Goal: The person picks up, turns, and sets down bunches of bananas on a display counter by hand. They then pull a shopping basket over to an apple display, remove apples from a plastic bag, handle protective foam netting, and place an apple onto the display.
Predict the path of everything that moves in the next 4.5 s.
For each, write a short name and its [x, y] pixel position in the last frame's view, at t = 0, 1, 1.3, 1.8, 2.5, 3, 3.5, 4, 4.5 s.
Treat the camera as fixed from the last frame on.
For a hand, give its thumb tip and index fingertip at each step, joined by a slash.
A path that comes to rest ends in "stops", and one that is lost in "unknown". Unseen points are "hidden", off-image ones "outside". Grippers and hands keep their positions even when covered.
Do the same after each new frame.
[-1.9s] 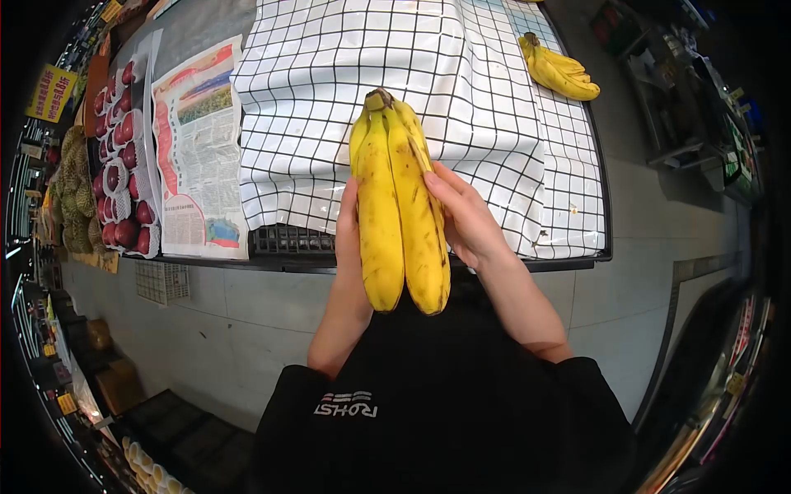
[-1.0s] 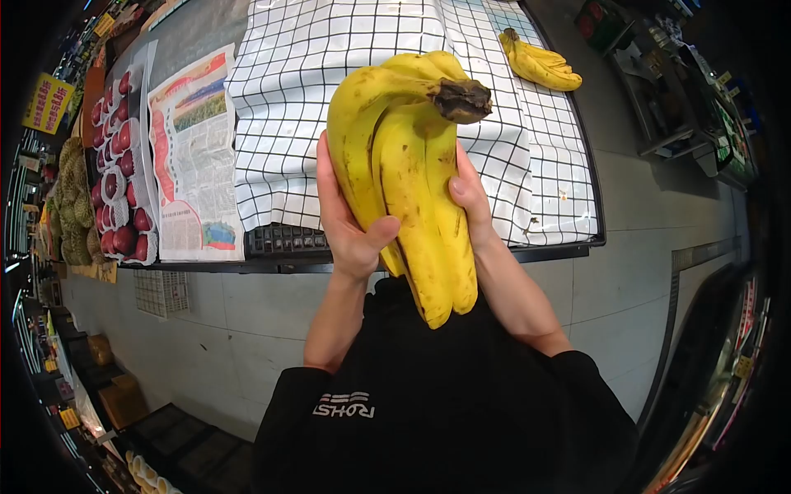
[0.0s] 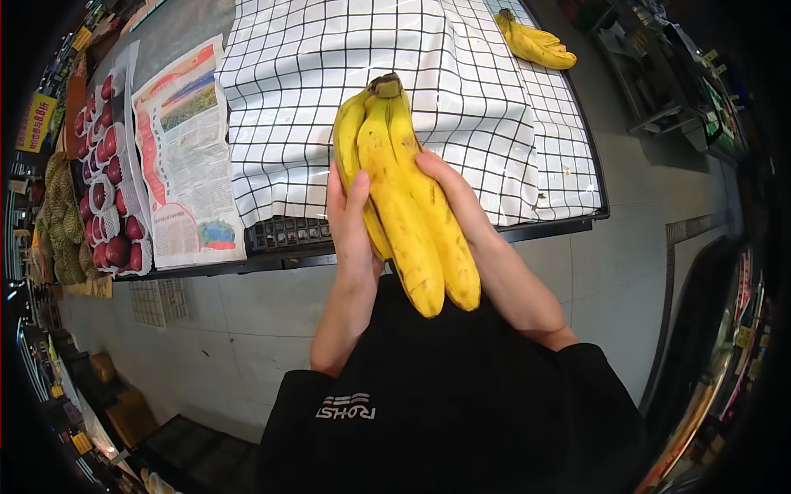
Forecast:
large greenish-yellow banana bunch: [400, 195] [510, 195] [553, 199] [568, 216] [572, 229] [633, 197] [683, 157] [655, 106] [604, 31]
left hand: [362, 171]/[359, 145] [492, 181]/[472, 164] [541, 186]/[524, 173] [556, 202]/[559, 189] [550, 218]/[551, 200] [634, 188]/[613, 165] [690, 152]/[671, 130] [656, 95]/[639, 86] [606, 21]/[581, 16]
right hand: [421, 154]/[400, 148] [530, 170]/[507, 156] [568, 173]/[543, 161] [588, 191]/[564, 173] [599, 222]/[583, 198] [648, 195]/[634, 174] [690, 161]/[678, 141] [662, 101]/[647, 92] [610, 24]/[593, 20]

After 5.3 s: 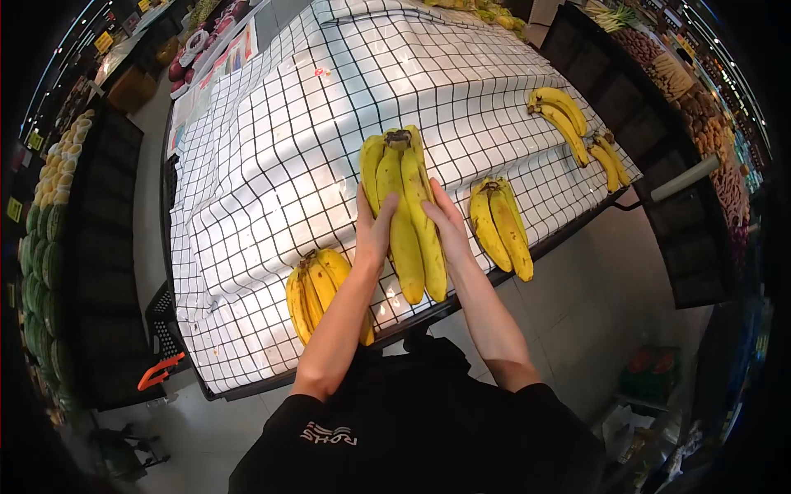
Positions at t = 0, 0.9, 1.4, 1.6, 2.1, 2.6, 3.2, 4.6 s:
large greenish-yellow banana bunch: [403, 207] [393, 174] [388, 175] [390, 174] [390, 176] [391, 176] [396, 190] [396, 190]
left hand: [393, 194]/[374, 177] [383, 159]/[372, 145] [377, 159]/[371, 151] [378, 162]/[370, 153] [377, 167]/[368, 156] [390, 199]/[382, 192] [283, 300]/[282, 283] [312, 332]/[290, 307]
right hand: [424, 203]/[430, 182] [406, 168]/[414, 145] [401, 170]/[412, 145] [403, 169]/[412, 147] [406, 168]/[409, 148] [417, 181]/[417, 166] [415, 283]/[410, 274] [350, 309]/[360, 291]

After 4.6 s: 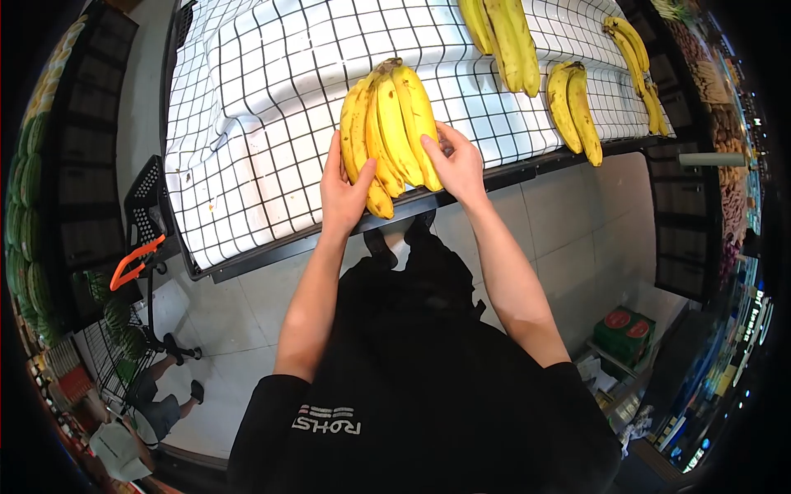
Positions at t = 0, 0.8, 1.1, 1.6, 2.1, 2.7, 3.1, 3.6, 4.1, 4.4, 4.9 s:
left hand: [373, 161]/[343, 130] [368, 159]/[340, 131] [368, 160]/[341, 131] [367, 158]/[343, 131] [367, 159]/[341, 131] [362, 155]/[341, 130] [356, 152]/[340, 130] [358, 155]/[341, 132] [362, 156]/[339, 131] [360, 155]/[339, 132] [353, 154]/[338, 139]

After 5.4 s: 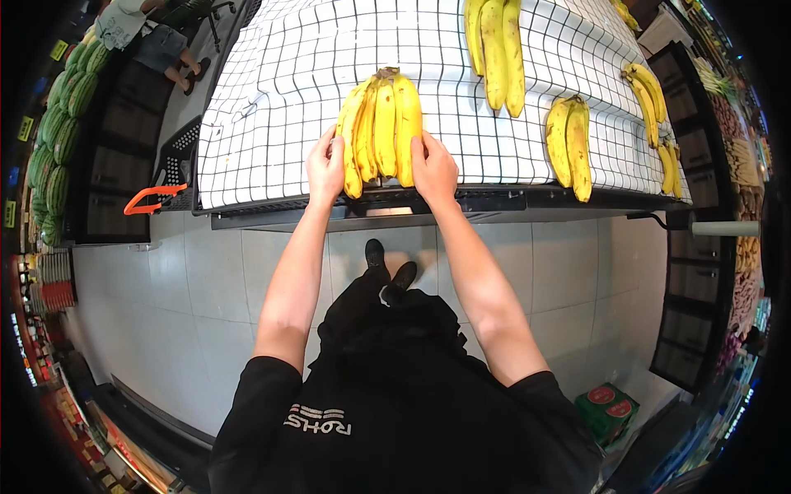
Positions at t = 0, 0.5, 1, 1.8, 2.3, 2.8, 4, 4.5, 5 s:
black shopping basket with orange handle: [177, 164] [177, 164] [177, 164] [177, 164] [177, 164] [176, 171] [184, 211] [189, 187] [204, 153]
left hand: [340, 137]/[335, 125] [344, 211]/[335, 190] [276, 334]/[279, 332] [247, 350]/[253, 348] [182, 319]/[189, 318] [174, 324]/[181, 326] [122, 239]/[123, 236] [125, 214]/[127, 211] [138, 177]/[140, 176]
right hand: [416, 139]/[419, 140] [416, 140]/[415, 138] [419, 160]/[420, 155] [200, 290]/[206, 285] [147, 205]/[153, 198] [144, 202]/[145, 194] [133, 269]/[135, 263] [134, 242]/[135, 236] [147, 196]/[148, 191]

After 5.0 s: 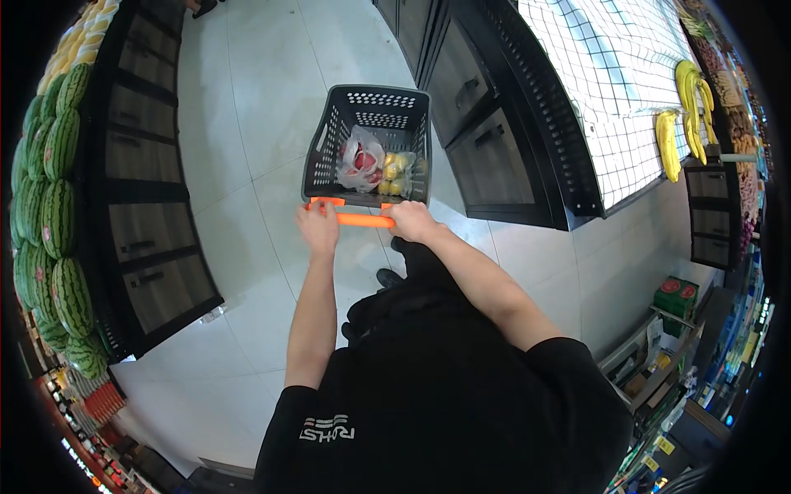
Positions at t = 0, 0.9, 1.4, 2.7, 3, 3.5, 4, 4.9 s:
black shopping basket with orange handle: [370, 151] [378, 80] [373, 58] [356, 25] [355, 19] [356, 17] [357, 21] [362, 29]
left hand: [329, 203]/[321, 203] [355, 73]/[347, 84] [361, 34]/[355, 50] outside outside outside outside outside/[335, 3]
right hand: [395, 228]/[385, 220] [413, 88]/[402, 83] [410, 44]/[407, 37] outside outside outside outside outside/[382, 5]

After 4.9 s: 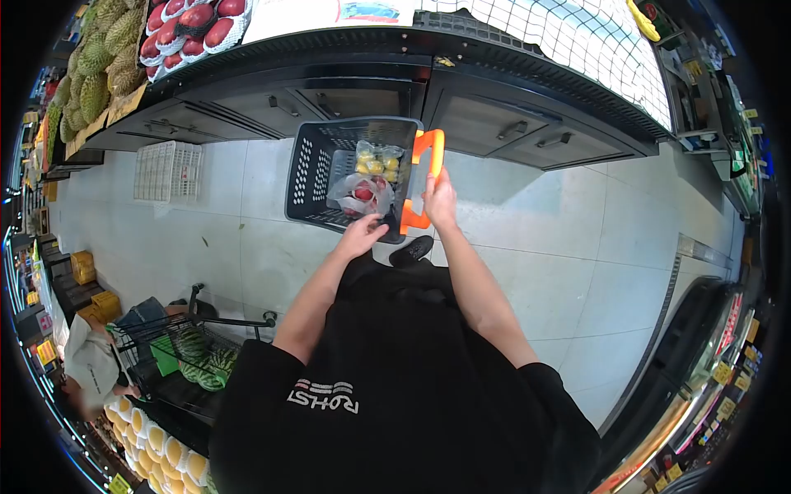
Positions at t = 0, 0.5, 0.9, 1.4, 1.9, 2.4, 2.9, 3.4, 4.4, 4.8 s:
black shopping basket with orange handle: [355, 178] [349, 174] [337, 167] [338, 162] [343, 158] [343, 153] [347, 154] [356, 150] [342, 146] [339, 137]
left hand: [386, 228]/[379, 215] [277, 227]/[281, 231] [254, 197]/[260, 200] [264, 195]/[268, 198] [277, 190]/[282, 192] [278, 190]/[282, 192] [283, 191]/[288, 194] [271, 208]/[274, 212] [237, 189]/[241, 193] [266, 179]/[269, 182]
right hand: [428, 174]/[435, 170] [454, 170]/[454, 179] [445, 173]/[445, 190] [434, 175]/[436, 194] [431, 176]/[435, 189] [434, 167]/[441, 179] [439, 165]/[450, 174] [439, 164]/[447, 174] [438, 164]/[453, 175] [357, 167]/[375, 155]

